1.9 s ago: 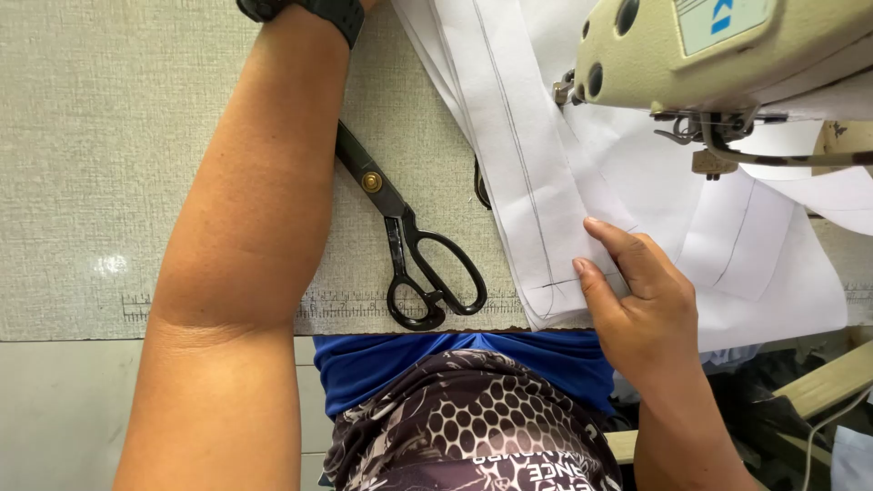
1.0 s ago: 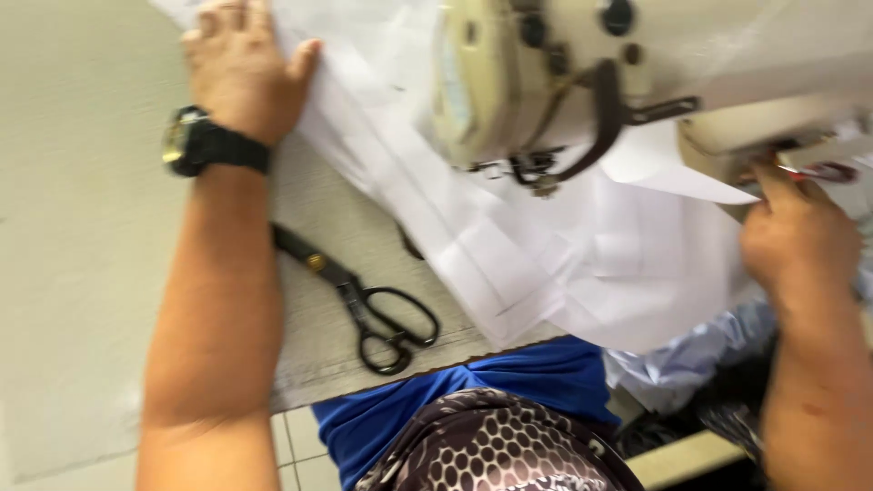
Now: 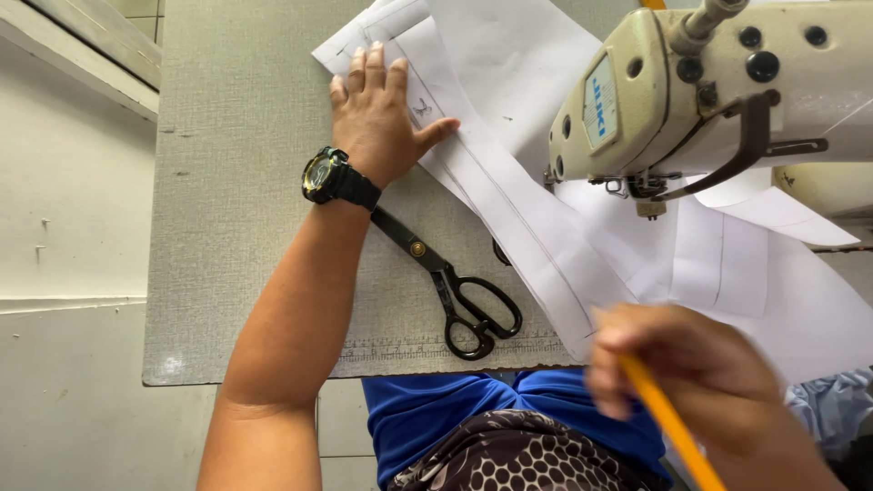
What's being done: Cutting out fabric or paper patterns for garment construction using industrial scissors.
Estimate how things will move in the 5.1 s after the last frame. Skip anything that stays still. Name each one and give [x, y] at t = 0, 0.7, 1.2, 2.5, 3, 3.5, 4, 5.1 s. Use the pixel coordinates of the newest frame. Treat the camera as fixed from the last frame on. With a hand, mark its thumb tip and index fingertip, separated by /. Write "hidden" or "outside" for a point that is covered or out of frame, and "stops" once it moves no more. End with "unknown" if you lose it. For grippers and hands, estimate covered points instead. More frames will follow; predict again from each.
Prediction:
yellow pencil: [664, 413] [479, 178] [470, 179] [481, 178] [539, 251] [532, 255] [534, 266] [562, 287]
white collar pattern strip: [498, 191] [431, 153] [420, 147] [428, 159] [429, 174] [427, 190] [390, 183] [345, 202]
stack of white pattern strips: [447, 177] [447, 177] [447, 177] [447, 177] [447, 177] [447, 177] [451, 150] [445, 154]
left hand: [455, 121]/[399, 57] [446, 137]/[401, 73] [442, 132]/[400, 72] [444, 131]/[403, 73] [428, 112]/[389, 53] [387, 86]/[351, 59] [331, 65]/[304, 29] [370, 72]/[365, 78]
right hand: [635, 371]/[604, 343] [458, 168]/[463, 151] [453, 171]/[455, 168] [462, 169]/[463, 154] [507, 270]/[523, 227] [496, 273]/[518, 237] [491, 283]/[516, 248] [520, 310]/[545, 267]

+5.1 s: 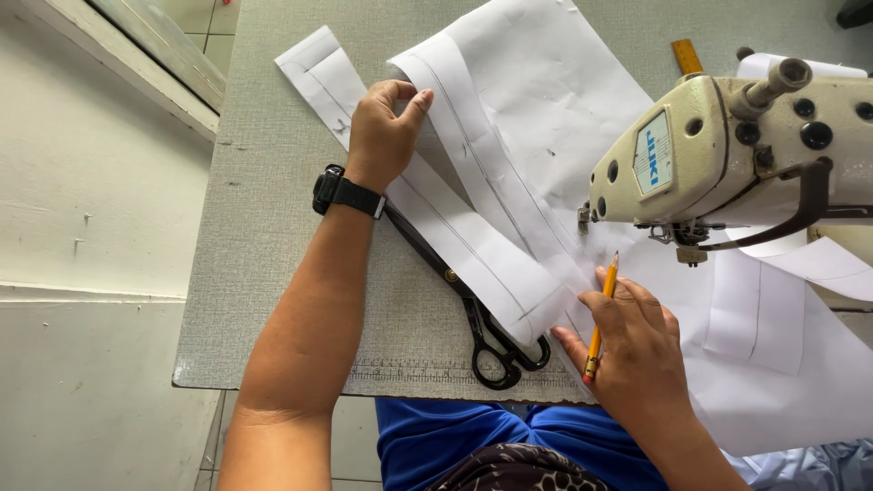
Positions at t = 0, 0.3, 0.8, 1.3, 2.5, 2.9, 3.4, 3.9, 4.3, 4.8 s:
yellow pencil: [602, 318] [602, 315] [607, 335] [608, 338] [624, 334] [617, 332] [614, 335] [615, 335] [621, 334] [673, 341]
stack of white pattern strips: [491, 177] [491, 175] [484, 180] [484, 194] [502, 189] [491, 209] [481, 189] [484, 189] [479, 186] [491, 207]
left hand: [427, 95]/[420, 99] [420, 99]/[419, 98] [404, 92]/[371, 60] [387, 66]/[393, 71] [396, 83]/[401, 71] [394, 90]/[338, 62] [374, 72]/[375, 65] [376, 64]/[371, 71] [370, 68]/[377, 68] [343, 71]/[352, 95]
right hand: [556, 337]/[585, 296] [556, 340]/[582, 296] [557, 362]/[585, 315] [565, 367]/[585, 317] [576, 360]/[606, 316] [574, 359]/[597, 313] [574, 362]/[594, 315] [572, 360]/[595, 313] [572, 361]/[601, 314] [625, 357]/[647, 318]

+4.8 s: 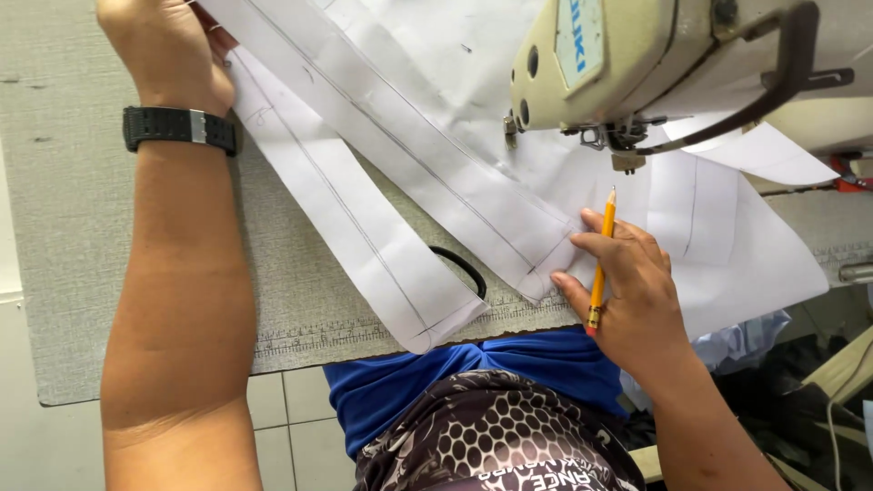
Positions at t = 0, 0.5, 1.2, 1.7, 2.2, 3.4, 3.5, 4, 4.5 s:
black tailor's scissors: [464, 267] [464, 267] [464, 267] [464, 267] [464, 267] [464, 267] [464, 267] [379, 250] [452, 307]
yellow pencil: [602, 262] [556, 268] [572, 274] [615, 299] [632, 339] [610, 163] [595, 165] [615, 200] [615, 200]
white collar pattern strip: [334, 191] [334, 191] [309, 175] [192, 245] [240, 308] [249, 326] [248, 327] [242, 362] [139, 368]
stack of white pattern strips: [396, 136] [387, 127] [422, 120] stops
left hand: outside outside [210, 1]/outside [124, 113]/[72, 84] [207, 232]/[154, 192] [250, 245]/[152, 197] [255, 249]/[162, 197] [271, 306]/[236, 265] [265, 340]/[264, 305]
right hand: [556, 285]/[574, 243] [508, 299]/[531, 252] [522, 293]/[554, 247] [573, 303]/[584, 269] [589, 324]/[594, 285] [616, 183]/[631, 149] [585, 210]/[595, 179] [425, 325]/[401, 289] [495, 387]/[477, 299]

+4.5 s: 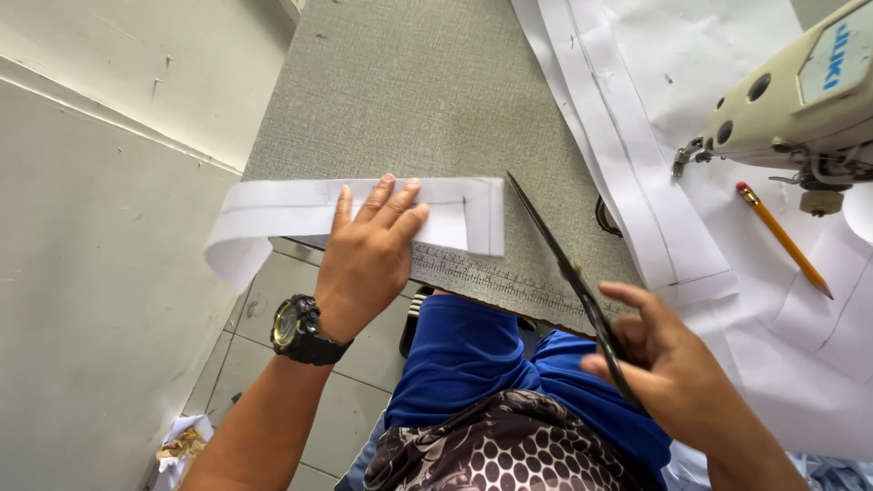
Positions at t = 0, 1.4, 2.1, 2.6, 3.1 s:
black tailor's scissors: [574, 280] [548, 360] [555, 353] [600, 383] [588, 390]
white collar pattern strip: [321, 209] [443, 283] [480, 289] [545, 353] [559, 378]
left hand: [409, 236]/[422, 208] [481, 285]/[459, 293] [502, 309]/[478, 309] [544, 318]/[539, 333] [539, 312]/[527, 331]
right hand: [584, 366]/[594, 288] [568, 478]/[567, 384] [561, 471]/[566, 375] [621, 460]/[606, 395] [608, 469]/[594, 417]

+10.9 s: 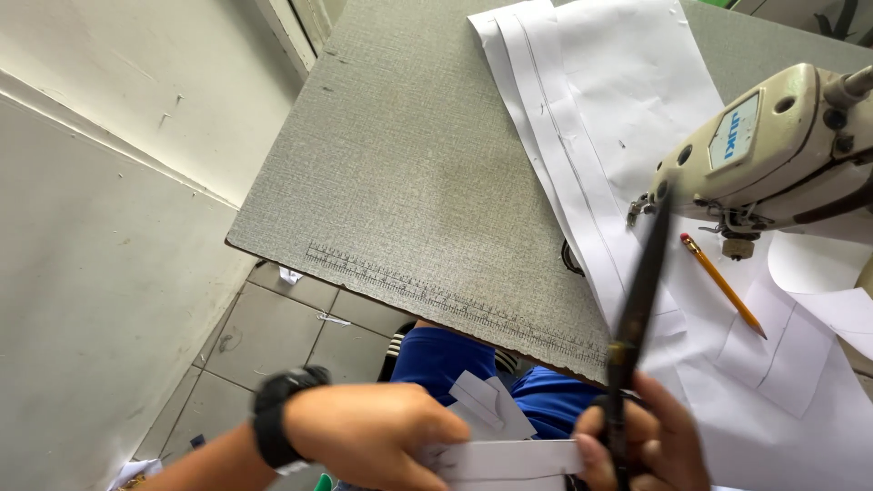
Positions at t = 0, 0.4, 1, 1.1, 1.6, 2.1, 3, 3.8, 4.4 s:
black tailor's scissors: [622, 352] [696, 379] [654, 390] [636, 382] [582, 428] [568, 417] [571, 410] stops
white collar pattern strip: [498, 464] [473, 254] [475, 254] [487, 258] [452, 189] [466, 200] [461, 206] stops
left hand: outside/[431, 475] [457, 188]/[467, 164] [545, 418]/[562, 397] [549, 417]/[547, 380] [519, 314]/[524, 311] [543, 328]/[548, 312] stops
right hand: [581, 452]/[636, 376] [603, 435]/[673, 385] [576, 448]/[645, 382] [571, 450]/[632, 380] [589, 479]/[569, 438] outside/[560, 431] outside/[565, 426] outside/[566, 427] outside/[567, 429]

